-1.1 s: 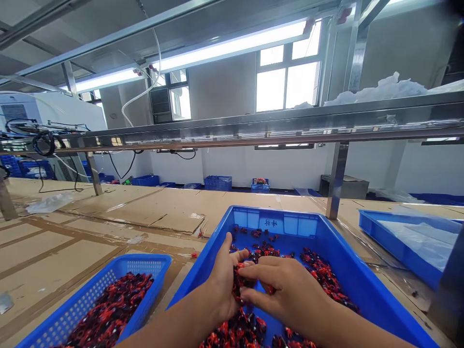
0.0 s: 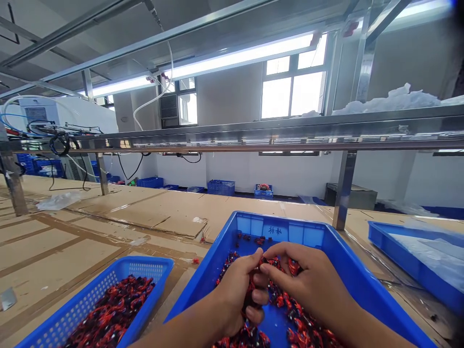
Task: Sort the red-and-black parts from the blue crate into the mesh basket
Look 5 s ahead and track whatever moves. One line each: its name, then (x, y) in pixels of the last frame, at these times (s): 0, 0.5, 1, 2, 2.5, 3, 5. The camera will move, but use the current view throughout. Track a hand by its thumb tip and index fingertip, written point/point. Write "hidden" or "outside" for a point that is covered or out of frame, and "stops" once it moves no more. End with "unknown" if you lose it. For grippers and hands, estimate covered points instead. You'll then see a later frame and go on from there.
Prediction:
handful of red-and-black parts: (251, 288) (254, 288) (247, 285) (239, 268) (243, 276) (237, 271) hidden
small bunch of red-and-black parts: (289, 266) (283, 275) (296, 268) (282, 275) (277, 281) (290, 302) (155, 284)
left hand: (267, 248)/(261, 273) (258, 243)/(266, 281) (246, 236)/(265, 264) (249, 237)/(248, 235) (253, 247)/(250, 243) (244, 248)/(242, 240) unknown
right hand: (267, 264)/(263, 259) (264, 277)/(257, 265) (287, 231)/(275, 252) (254, 264)/(253, 279) (249, 273)/(253, 290) (260, 255)/(272, 279) (136, 265)/(142, 291)

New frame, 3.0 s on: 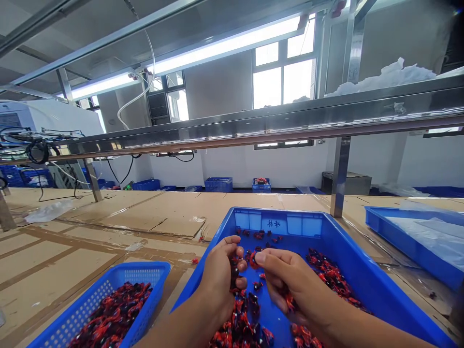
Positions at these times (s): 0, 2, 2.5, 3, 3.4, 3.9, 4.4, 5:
handful of red-and-black parts: (234, 271) hidden hidden (248, 281) (242, 279) (233, 284) (233, 276) (232, 267)
small bunch of red-and-black parts: (289, 301) (146, 294) hidden hidden hidden hidden hidden hidden
right hand: (255, 253)/(269, 277) (124, 276)/(132, 303) (41, 330)/(61, 341) (249, 302)/(239, 281) (246, 294)/(239, 283) (240, 299)/(231, 290) (240, 298)/(226, 295) (250, 276)/(240, 277)

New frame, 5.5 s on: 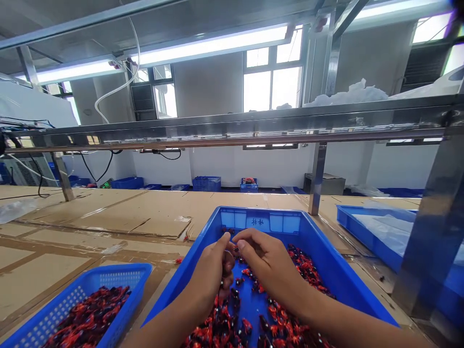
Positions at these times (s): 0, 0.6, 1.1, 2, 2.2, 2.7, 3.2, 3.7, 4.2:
handful of red-and-black parts: (222, 268) (231, 271) (223, 275) (229, 277) (232, 271) (236, 256) (241, 259) (240, 257) (239, 256)
right hand: (241, 245)/(232, 246) (241, 259)/(233, 250) (234, 263)/(232, 260) (238, 260)/(232, 251) (236, 261)/(229, 252) (235, 259)/(227, 249) (252, 228)/(255, 242) (248, 245)/(240, 245) (254, 238)/(253, 242)

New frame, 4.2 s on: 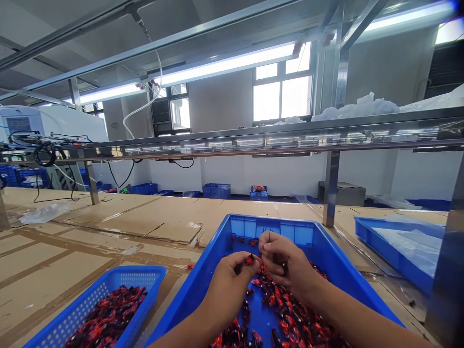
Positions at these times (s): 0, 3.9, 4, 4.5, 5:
left hand: (261, 259)/(266, 267) (251, 245)/(254, 265) (248, 242)/(250, 263) (251, 252)/(250, 277) (248, 250)/(252, 276)
right hand: (263, 245)/(263, 249) (252, 242)/(254, 232) (252, 250)/(250, 238) (261, 258)/(258, 252) (262, 263)/(255, 258)

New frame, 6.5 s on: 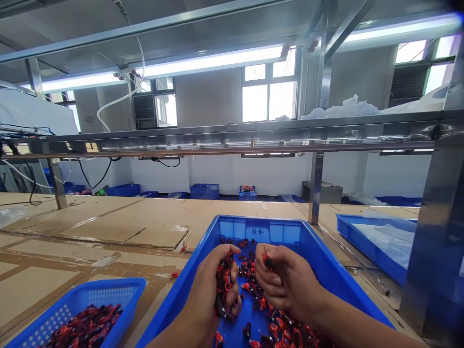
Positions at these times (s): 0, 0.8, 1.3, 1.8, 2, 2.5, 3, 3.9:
handful of red-and-black parts: (225, 285) (234, 299) (235, 294) (233, 297) (235, 301) (235, 299) (237, 315) (230, 295)
left hand: (229, 244)/(238, 251) (239, 255)/(249, 288) (238, 251)/(252, 265) (238, 251)/(249, 277) (242, 256)/(252, 290) (242, 255)/(256, 271) (245, 259)/(259, 292) (238, 256)/(244, 283)
right hand: (265, 256)/(270, 267) (243, 276)/(237, 266) (248, 290)/(244, 276) (246, 275)/(243, 272) (243, 275)/(241, 276) (265, 238)/(260, 249) (239, 291)/(240, 293) (249, 284)/(239, 275)

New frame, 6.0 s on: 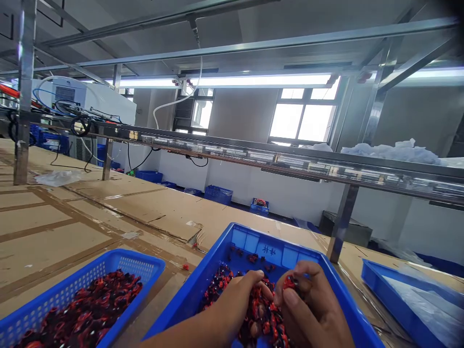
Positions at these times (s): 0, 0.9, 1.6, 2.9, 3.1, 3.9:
handful of red-and-black parts: (259, 309) (250, 297) (260, 302) (260, 309) (260, 309) (258, 300)
left hand: (260, 270)/(269, 300) (252, 262)/(263, 284) (266, 269)/(274, 302) (270, 268)/(270, 317) (274, 272)/(269, 303) (274, 299)/(267, 307)
right hand: (288, 287)/(290, 278) (256, 321)/(251, 314) (257, 332)/(256, 313) (281, 288)/(275, 276) (284, 291)/(278, 278) (273, 281)/(269, 284)

